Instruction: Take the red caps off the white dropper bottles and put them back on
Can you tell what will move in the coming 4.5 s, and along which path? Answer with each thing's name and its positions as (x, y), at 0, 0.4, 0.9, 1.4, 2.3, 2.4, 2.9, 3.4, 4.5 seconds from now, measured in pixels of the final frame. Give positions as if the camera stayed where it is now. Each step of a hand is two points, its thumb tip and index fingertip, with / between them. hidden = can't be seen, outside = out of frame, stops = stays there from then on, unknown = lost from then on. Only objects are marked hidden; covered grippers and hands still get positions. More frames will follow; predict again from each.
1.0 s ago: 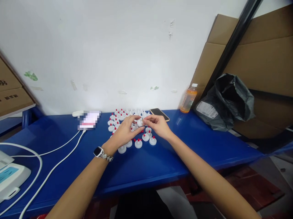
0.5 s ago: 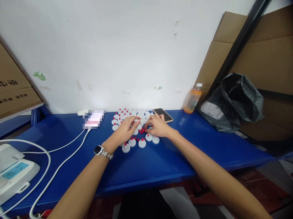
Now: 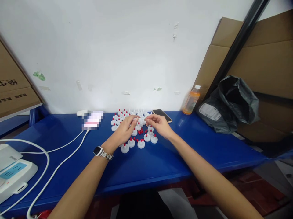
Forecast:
small red cap: hidden hidden hidden hidden hidden hidden hidden (145, 131) (147, 118)
white dropper top with red cap: (125, 148) (125, 148) (127, 151) (132, 150) stops
left hand: (138, 119)/(141, 119) (141, 120)/(143, 119) (144, 120)/(145, 119) (142, 118)/(145, 113) (141, 120)/(143, 122) (142, 120)/(143, 122) (143, 123)/(142, 119) (140, 120)/(142, 119) (141, 120)/(144, 120)
right hand: (145, 120)/(146, 121) (146, 120)/(147, 122) (147, 117)/(149, 125) (147, 115)/(148, 124) (147, 120)/(147, 120) (149, 120)/(149, 120) (146, 118)/(144, 119) (146, 133)/(146, 132) (148, 117)/(150, 118)

